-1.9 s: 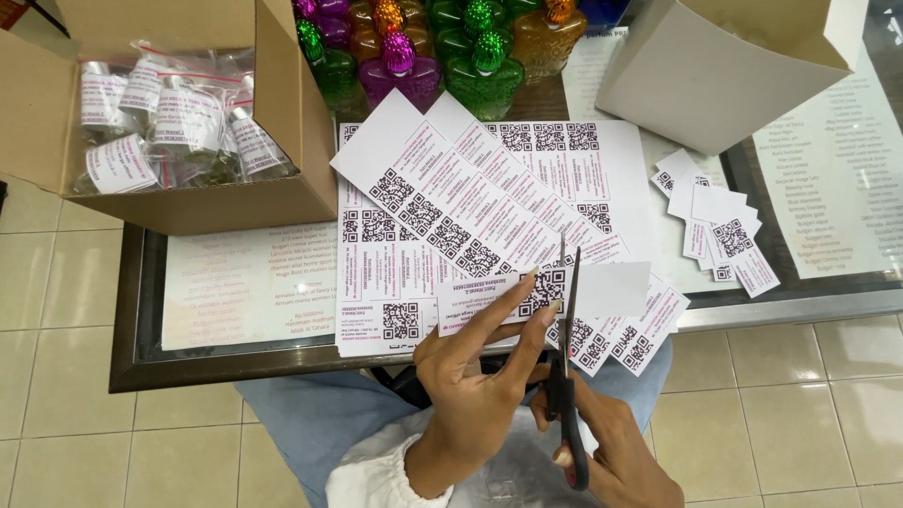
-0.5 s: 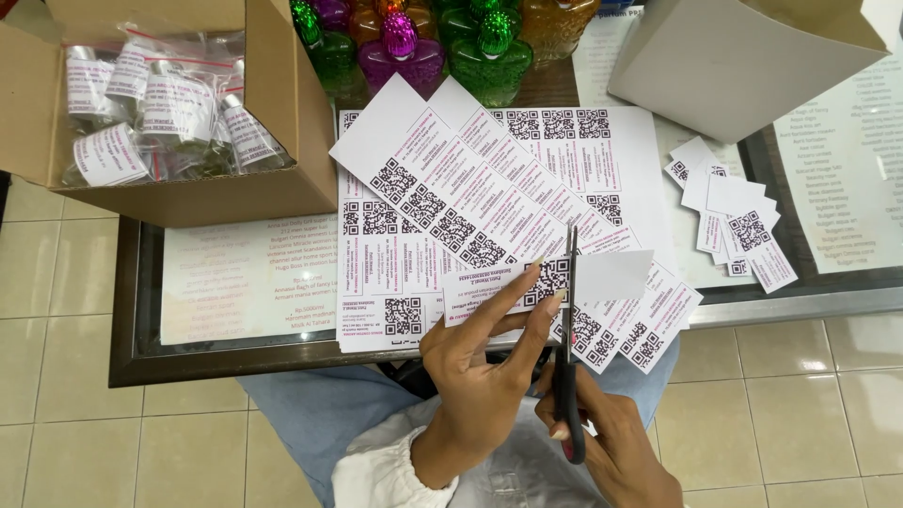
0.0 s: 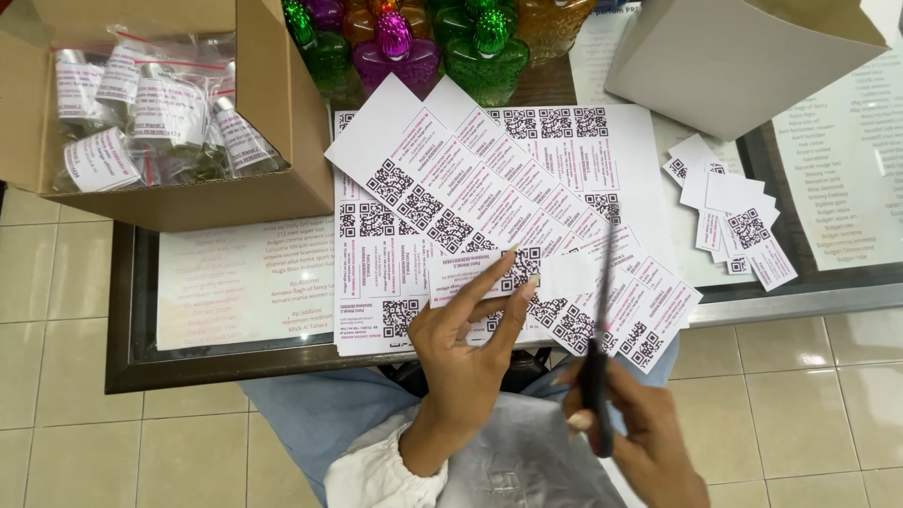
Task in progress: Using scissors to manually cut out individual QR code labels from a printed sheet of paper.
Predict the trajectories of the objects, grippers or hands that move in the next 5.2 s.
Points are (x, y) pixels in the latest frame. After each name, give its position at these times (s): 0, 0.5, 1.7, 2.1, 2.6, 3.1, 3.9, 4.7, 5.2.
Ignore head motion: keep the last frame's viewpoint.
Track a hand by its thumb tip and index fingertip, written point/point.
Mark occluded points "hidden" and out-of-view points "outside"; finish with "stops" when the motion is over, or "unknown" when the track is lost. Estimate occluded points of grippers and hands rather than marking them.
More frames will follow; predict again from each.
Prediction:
black-handled scissors: (598, 339) (695, 201) outside (729, 187) (697, 171) (701, 166) (698, 198) (725, 126) (763, 137)
single QR code label: (485, 277) (516, 218) (573, 251) (602, 255) (616, 236) (612, 242) (629, 246) (624, 143) (608, 166)
long strip of QR code labels: (471, 214) (471, 214) (471, 214) (471, 214) (471, 214) (471, 214) (471, 214) (486, 229) (499, 248)
small blank paper scrap: (569, 275) (573, 273) (761, 234) stops
left hand: (532, 294)/(512, 259) (566, 296)/(534, 206) (583, 283)/(572, 229) (594, 263)/(557, 199) (597, 239)/(597, 213) (607, 274)/(596, 215) (619, 261)/(606, 250) (563, 378)/(562, 236) (553, 345)/(572, 309)
right hand: (568, 417)/(561, 385) (613, 263)/(625, 248) (823, 228)/(860, 238) (671, 240)/(700, 218) (647, 234)/(661, 214) (655, 231)/(656, 219) (646, 268)/(663, 236) (642, 164)/(676, 165) (692, 195)/(702, 184)

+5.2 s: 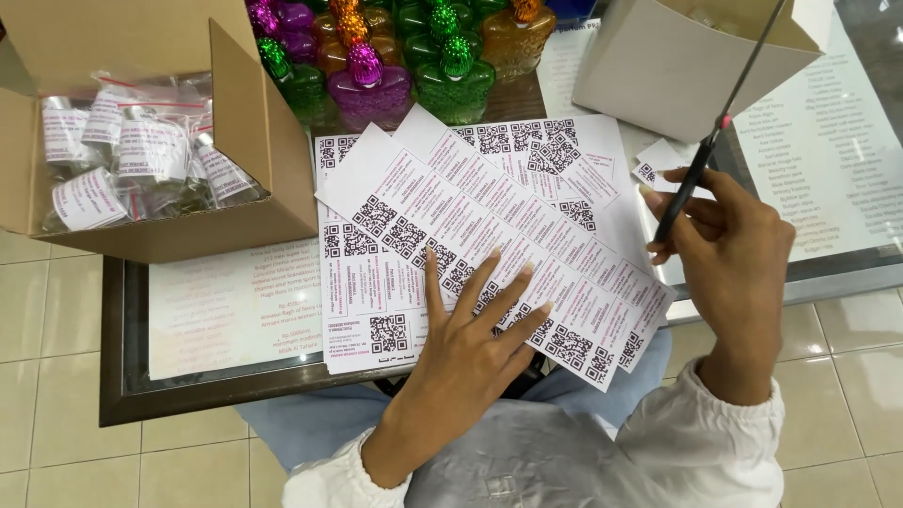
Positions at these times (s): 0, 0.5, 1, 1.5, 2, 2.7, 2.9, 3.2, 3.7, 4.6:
black-handled scissors: (713, 138) (672, 250) (744, 294) (772, 328) (704, 320) (573, 367) (558, 377) (542, 376) stops
long strip of QR code labels: (480, 257) (459, 357) (421, 406) (480, 304) (447, 307) (400, 250) (393, 260) (408, 284) (407, 301) (402, 312)
left hand: (534, 348)/(549, 312) (436, 451)/(446, 460) (239, 486)/(316, 504) (526, 451)/(527, 349) (488, 343)/(502, 332) (465, 285)/(488, 265) (485, 306)/(486, 275) (492, 320)/(493, 298) (515, 338)/(479, 300) (508, 342)/(484, 299)
right hand: (653, 196)/(662, 185) (635, 314)/(623, 294) (624, 306)/(660, 307) (653, 295)/(687, 319) (614, 364)/(610, 330) (558, 444)/(522, 399) (569, 462)/(513, 403) (553, 458)/(507, 406) (553, 460)/(528, 429) (551, 464)/(532, 435)

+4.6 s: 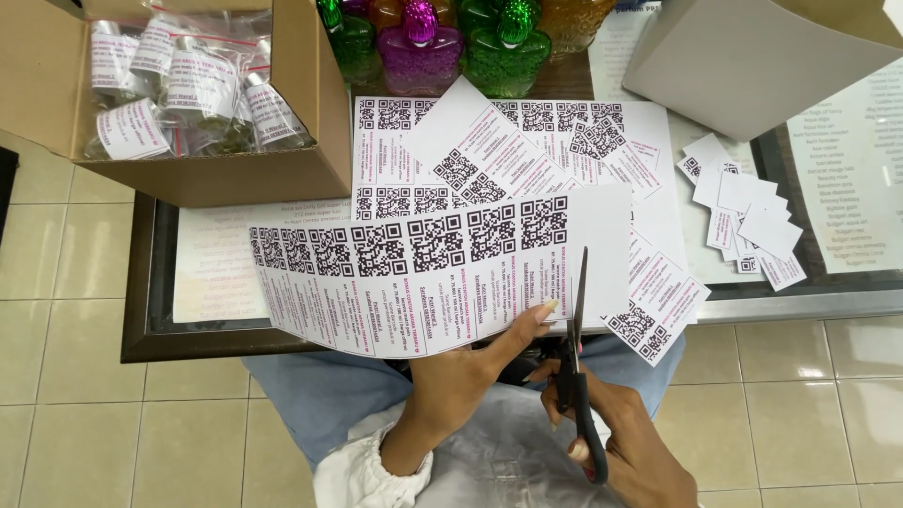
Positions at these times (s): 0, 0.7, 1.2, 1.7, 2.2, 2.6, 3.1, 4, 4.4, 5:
black-handled scissors: (573, 358) (575, 359) (576, 357) (577, 354) (575, 349) (574, 346) (575, 344) (581, 344) (584, 341) (583, 334)
long blank paper scrap: hidden hidden hidden hidden (607, 241) (606, 237) (606, 237) (615, 247) stops
left hand: (547, 317)/(524, 273) (550, 326)/(537, 286) (553, 320)/(535, 281) (555, 324)/(532, 288) (554, 319)/(534, 279) (553, 319)/(526, 278) (554, 315)/(532, 280) (562, 321)/(534, 288) (568, 322)/(541, 283) (575, 314)/(555, 294)
right hand: (578, 444)/(552, 417) (578, 445)/(543, 403) (573, 436)/(545, 399) (569, 430)/(550, 403) (562, 422)/(554, 399) (558, 417)/(559, 403) (559, 414)/(559, 403) (560, 406)/(558, 395) (576, 410)/(552, 388) (574, 383)/(559, 378)

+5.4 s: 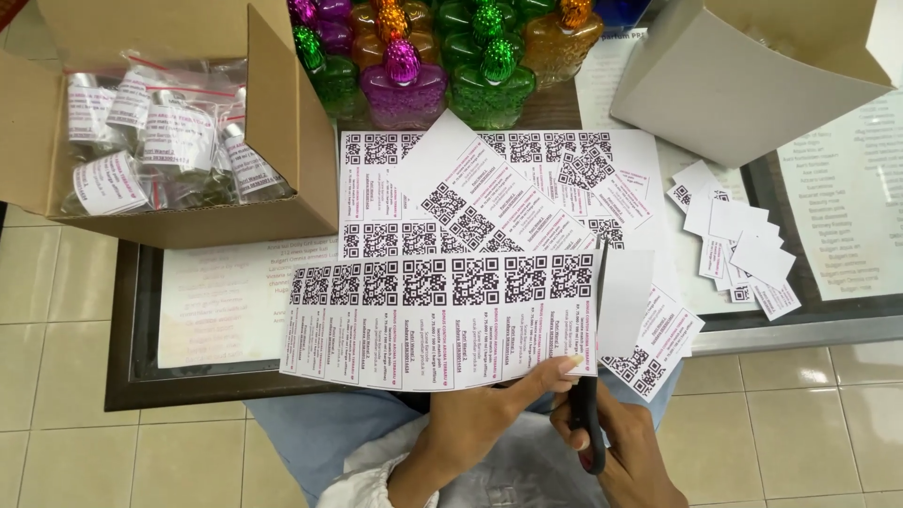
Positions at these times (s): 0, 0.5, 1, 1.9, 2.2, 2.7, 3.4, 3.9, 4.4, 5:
black-handled scissors: (588, 367) (583, 363) (583, 354) (709, 272) (688, 271) (881, 218) (725, 278) (720, 277) (587, 372) (565, 399)
long strip of QR code labels: (442, 319) (432, 320) (410, 321) (428, 304) (430, 303) (426, 307) (458, 314) (437, 302) (370, 292) (428, 300)
long blank paper scrap: (625, 302) (612, 292) (593, 298) (595, 299) (598, 296) (760, 240) (736, 243) stops
left hand: (573, 367)/(557, 358) (568, 367)/(550, 350) (545, 352)/(531, 327) (553, 332)/(523, 269) (555, 329)/(520, 261) (553, 344)/(498, 273) (589, 369)/(546, 306) (523, 348)/(502, 314) (497, 327)/(458, 287) (535, 351)/(503, 337)
right hand: (575, 423)/(559, 404) (565, 416)/(551, 393) (566, 425)/(560, 416) (618, 320)/(638, 302) (607, 322)/(635, 309) (772, 261)/(804, 259) (614, 340)/(638, 326) (618, 342)/(624, 324) (574, 442)/(541, 414) (568, 494)/(522, 423)

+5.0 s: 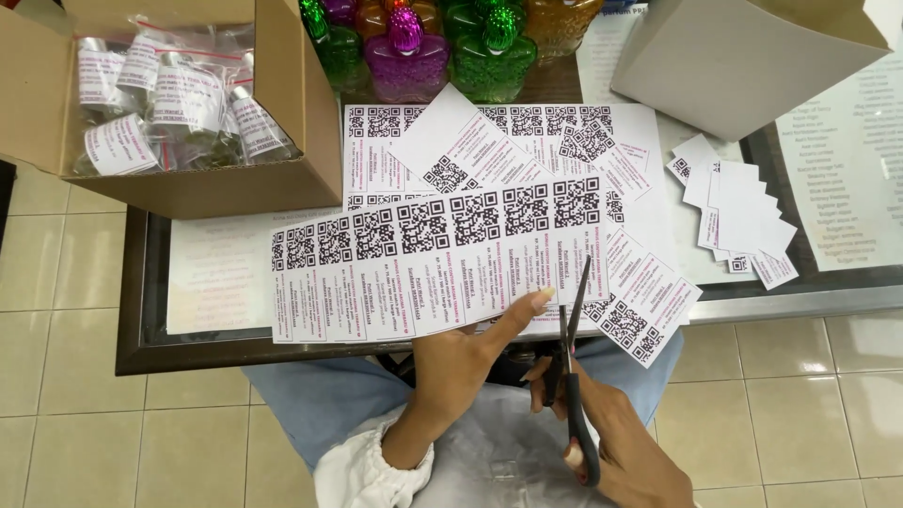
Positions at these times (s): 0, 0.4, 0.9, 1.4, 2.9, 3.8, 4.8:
long strip of QR code labels: (435, 265) (447, 272) stops
left hand: (540, 313)/(508, 302) (552, 314)/(515, 275) (554, 322)/(536, 283) (555, 321)/(542, 288) (559, 320)/(538, 288) (562, 319)/(546, 285) (560, 316)/(540, 272)
right hand: (573, 445)/(526, 388) (571, 446)/(530, 390) (568, 446)/(540, 406) (566, 445)/(541, 408) (572, 446)/(535, 384) (570, 441)/(550, 412) (561, 427)/(557, 413)

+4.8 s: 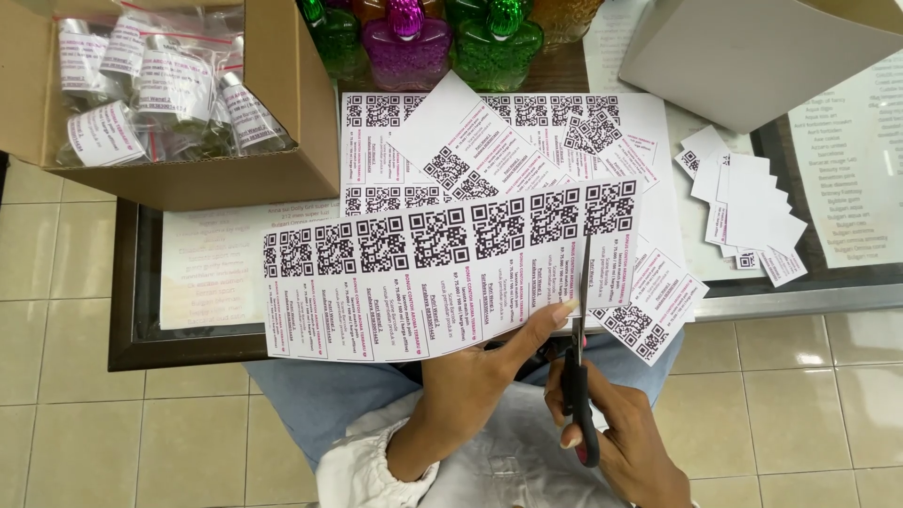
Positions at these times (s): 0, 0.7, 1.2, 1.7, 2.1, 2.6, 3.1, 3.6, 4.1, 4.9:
left hand: (566, 315)/(546, 269) (567, 320)/(535, 262) (562, 316)/(531, 263) (529, 293)/(540, 278) (547, 296)/(523, 257) (549, 296)/(521, 253) (556, 306)/(525, 264) (558, 306)/(529, 266) (560, 304)/(531, 256) (544, 317)/(549, 294)
right hand: (564, 427)/(559, 411) (563, 427)/(561, 410) (561, 425)/(562, 407) (560, 421)/(558, 407) (559, 421)/(557, 408) (560, 421)/(559, 410) (572, 419)/(556, 406) (569, 417)/(556, 404) (567, 412)/(556, 398) (577, 410)/(558, 391)

